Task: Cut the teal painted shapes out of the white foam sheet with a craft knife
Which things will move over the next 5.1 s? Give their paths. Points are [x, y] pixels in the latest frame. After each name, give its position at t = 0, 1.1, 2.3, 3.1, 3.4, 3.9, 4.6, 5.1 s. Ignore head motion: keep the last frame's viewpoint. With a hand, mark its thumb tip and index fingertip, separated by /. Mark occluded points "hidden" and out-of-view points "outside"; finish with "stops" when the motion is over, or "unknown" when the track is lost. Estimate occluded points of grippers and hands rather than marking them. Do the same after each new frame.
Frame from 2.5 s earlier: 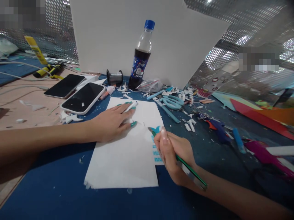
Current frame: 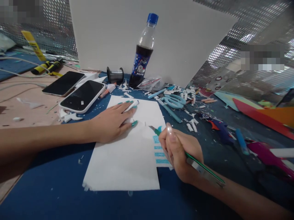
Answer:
green craft knife: [187, 156] [196, 166] [182, 117] [180, 117] [187, 115] [186, 116] [198, 124] [193, 125]
right hand: [168, 134]/[171, 157] [168, 140]/[179, 170] [165, 108]/[167, 119] [167, 109]/[169, 118] [172, 108]/[174, 118] [173, 109]/[176, 116] [187, 102]/[193, 121] [206, 110]/[192, 117]

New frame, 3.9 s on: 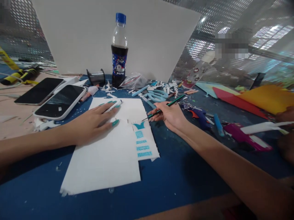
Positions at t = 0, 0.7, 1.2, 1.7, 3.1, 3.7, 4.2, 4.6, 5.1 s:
green craft knife: [164, 108] [173, 114] [162, 114] [168, 125] [177, 109] [160, 140] [161, 108] [159, 104] [153, 108]
white foam piece with teal crown shape: [139, 125] [139, 125] [139, 125] [139, 125] [154, 100] [137, 125] [122, 114] [116, 106] [116, 114]
left hand: [114, 122]/[119, 108] [114, 122]/[119, 109] [114, 122]/[118, 109] [114, 122]/[119, 109] [111, 122]/[120, 102] [129, 131]/[141, 113] [117, 121]/[118, 111] [112, 114]/[111, 104] [116, 119]/[123, 98]
right hand: [152, 103]/[156, 109] [161, 95]/[169, 112] [167, 99]/[164, 107] [148, 115]/[159, 123] [162, 100]/[166, 112] [138, 128]/[145, 131] [192, 86]/[159, 103] [161, 101]/[154, 96] [153, 108]/[145, 111]

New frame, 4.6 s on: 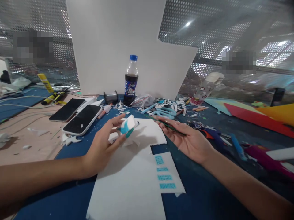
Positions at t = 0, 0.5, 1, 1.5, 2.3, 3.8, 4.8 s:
green craft knife: [167, 125] [162, 130] [157, 127] [157, 141] [148, 156] [149, 154] [152, 151]
white foam piece with teal crown shape: [128, 125] [128, 133] [128, 136] [129, 144] [137, 153] [138, 147] [139, 145]
left hand: [125, 134]/[124, 124] [129, 138]/[135, 120] [134, 150]/[132, 124] [137, 163]/[137, 129] [136, 172]/[146, 144] [138, 170]/[139, 123] [133, 149]/[139, 141]
right hand: [169, 122]/[162, 117] [161, 130]/[154, 132] [158, 138]/[166, 141] [158, 143]/[160, 152] [151, 151]/[150, 155] [151, 151]/[150, 156] [154, 149]/[151, 153]

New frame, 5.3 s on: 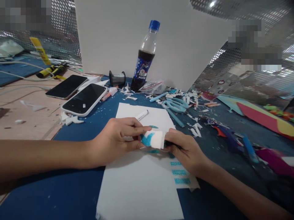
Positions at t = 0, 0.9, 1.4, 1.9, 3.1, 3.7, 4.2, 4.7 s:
white foam piece with teal crown shape: [153, 139] [153, 136] [152, 133] [151, 134] [154, 137] [153, 138] [153, 141] [155, 139]
left hand: [145, 139]/[154, 131] [146, 141]/[157, 134] [139, 136]/[150, 130] [142, 143]/[151, 131] [147, 144]/[156, 134] [146, 142]/[156, 133] [149, 144]/[156, 137] [148, 143]/[157, 134]
right hand: [166, 143]/[161, 148] [166, 141]/[161, 144] [169, 140]/[164, 143] [166, 140]/[161, 143] [166, 138]/[162, 143] [167, 138]/[164, 143] [165, 139]/[162, 144] [169, 138]/[166, 143]

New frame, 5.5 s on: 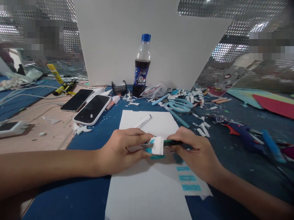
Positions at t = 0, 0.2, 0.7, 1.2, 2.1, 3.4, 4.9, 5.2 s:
green craft knife: [166, 143] [170, 142] [169, 143] [172, 145] [184, 126] [180, 128] [163, 147] [163, 147]
white foam piece with teal crown shape: [156, 145] [157, 146] [156, 150] [158, 154] [152, 144] [149, 136] [149, 139] [148, 139]
left hand: [151, 152]/[156, 138] [151, 152]/[155, 138] [153, 154]/[160, 143] [154, 157]/[163, 147] [151, 149]/[156, 139] [150, 144]/[152, 130] [140, 141]/[154, 131] [142, 142]/[155, 131]
right hand: [168, 141]/[166, 146] [170, 140]/[167, 145] [167, 141]/[165, 147] [170, 145]/[165, 147] [174, 124]/[170, 128] [177, 133]/[172, 127] [173, 145]/[163, 144] [173, 145]/[163, 144]

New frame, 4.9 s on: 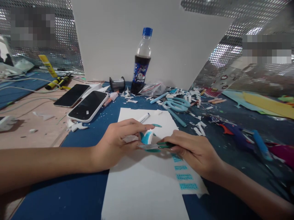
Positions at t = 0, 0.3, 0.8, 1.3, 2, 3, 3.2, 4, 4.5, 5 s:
left hand: [138, 139]/[153, 129] [140, 140]/[154, 130] [144, 143]/[154, 131] [141, 140]/[157, 130] [139, 138]/[156, 130] [139, 139]/[157, 131] [139, 140]/[156, 132] [140, 141]/[157, 134] stops
right hand: [171, 144]/[161, 142] [171, 143]/[161, 142] [170, 143]/[160, 142] [171, 142]/[161, 140] [170, 141]/[161, 139] [168, 142]/[160, 137] [169, 142]/[162, 137] stops

